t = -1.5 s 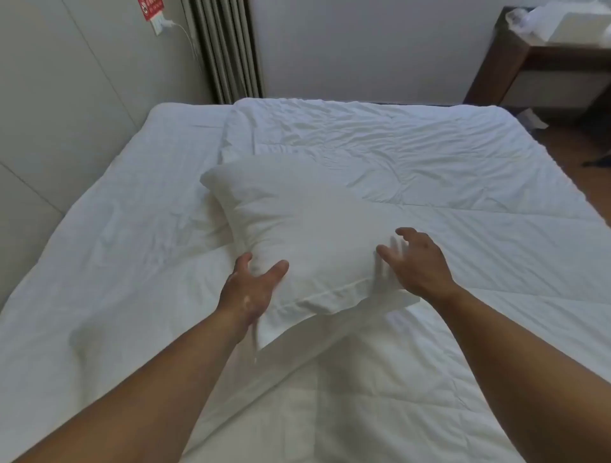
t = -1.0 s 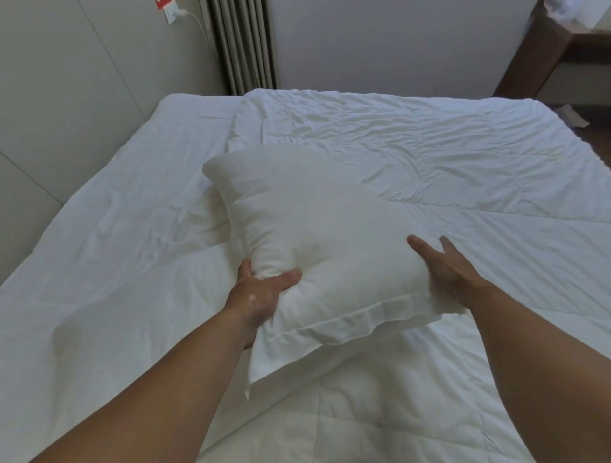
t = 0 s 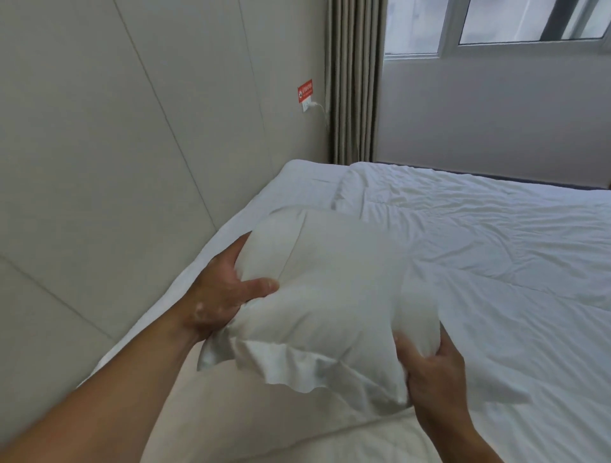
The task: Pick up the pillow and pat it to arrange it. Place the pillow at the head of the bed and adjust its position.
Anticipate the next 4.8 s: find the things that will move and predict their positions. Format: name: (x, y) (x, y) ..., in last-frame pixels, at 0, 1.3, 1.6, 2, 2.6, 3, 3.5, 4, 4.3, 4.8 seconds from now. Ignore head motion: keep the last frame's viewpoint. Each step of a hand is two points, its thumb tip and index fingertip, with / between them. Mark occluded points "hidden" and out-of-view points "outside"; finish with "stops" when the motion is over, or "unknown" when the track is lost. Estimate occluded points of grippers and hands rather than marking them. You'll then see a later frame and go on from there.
white pillow: (323, 301) (116, 295) (110, 303) (117, 316) (72, 306) (72, 313) (59, 317) stops
left hand: (279, 288)/(277, 237) (49, 323)/(58, 289) (46, 335)/(55, 300) (55, 348)/(56, 314) (1, 335)/(6, 299) (18, 341)/outside outside (8, 347)/outside (93, 366)/(87, 348) (203, 397)/(202, 372)
right hand: (389, 339)/(398, 321) (122, 373)/(135, 370) (138, 296)/(140, 284) (149, 277)/(126, 264) (119, 259)/(121, 259) (140, 266)/(123, 248) (124, 248)/(121, 251) (135, 280)/(133, 259) (194, 333)/(204, 308) (293, 435)/(320, 424)

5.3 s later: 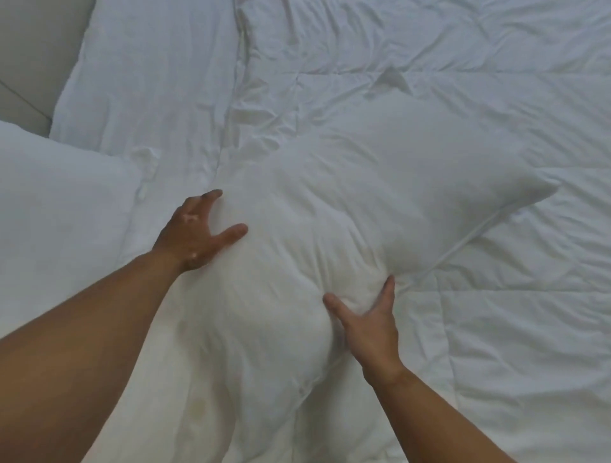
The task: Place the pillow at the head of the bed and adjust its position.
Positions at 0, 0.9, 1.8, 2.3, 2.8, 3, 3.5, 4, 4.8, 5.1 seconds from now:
white pillow: (348, 234) (397, 281) hidden hidden hidden hidden hidden hidden hidden outside
left hand: (243, 224)/(218, 193) (312, 304)/(288, 243) outside unknown
right hand: (326, 294)/(389, 272) (404, 320)/(446, 279) outside unknown

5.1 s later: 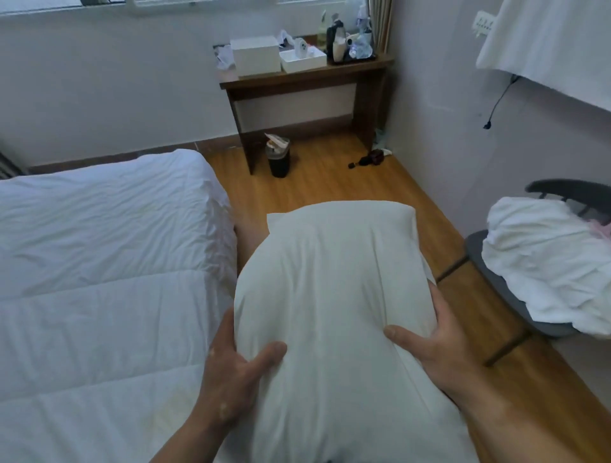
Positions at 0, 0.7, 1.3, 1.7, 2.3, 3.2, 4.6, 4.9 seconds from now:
white pillow: (336, 334) (254, 159) (215, 95) (199, 66) (141, 47) (69, 46) outside outside
left hand: (282, 349)/(257, 302) (225, 163)/(201, 155) (193, 95)/(173, 94) (182, 67)/(164, 70) (128, 50)/(109, 54) (66, 48)/(44, 54) outside outside
right hand: (385, 332)/(405, 284) (281, 152)/(290, 132) (235, 89)/(244, 78) (214, 61)/(218, 52) (154, 43)/(152, 29) (77, 45)/(62, 34) outside outside

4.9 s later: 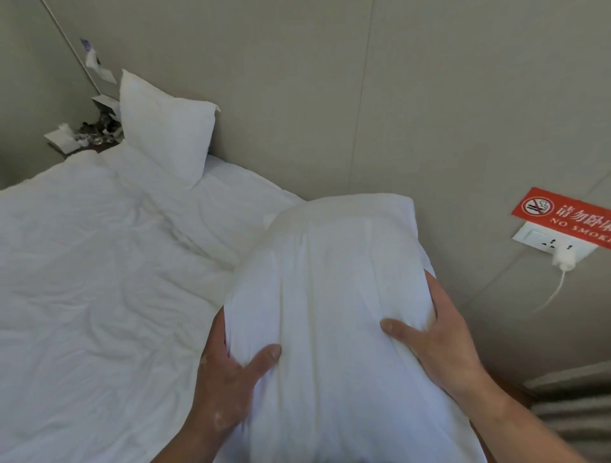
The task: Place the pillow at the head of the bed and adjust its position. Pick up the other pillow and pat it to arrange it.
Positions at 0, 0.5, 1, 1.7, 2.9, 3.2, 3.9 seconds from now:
white pillow: (332, 327) (326, 212) (315, 196) (311, 217) (314, 218) (314, 200) (315, 190)
left hand: (281, 348)/(246, 300) (298, 240)/(259, 220) (307, 225)/(272, 224) (294, 214)/(283, 210) (298, 199)/(294, 193) (297, 177)/(293, 170) (285, 164)/(288, 151)
right hand: (385, 324)/(411, 272) (350, 203)/(348, 163) (327, 179)/(316, 152) (344, 220)/(336, 195) (350, 218)/(357, 216) (357, 198)/(362, 197) (363, 185)/(377, 177)

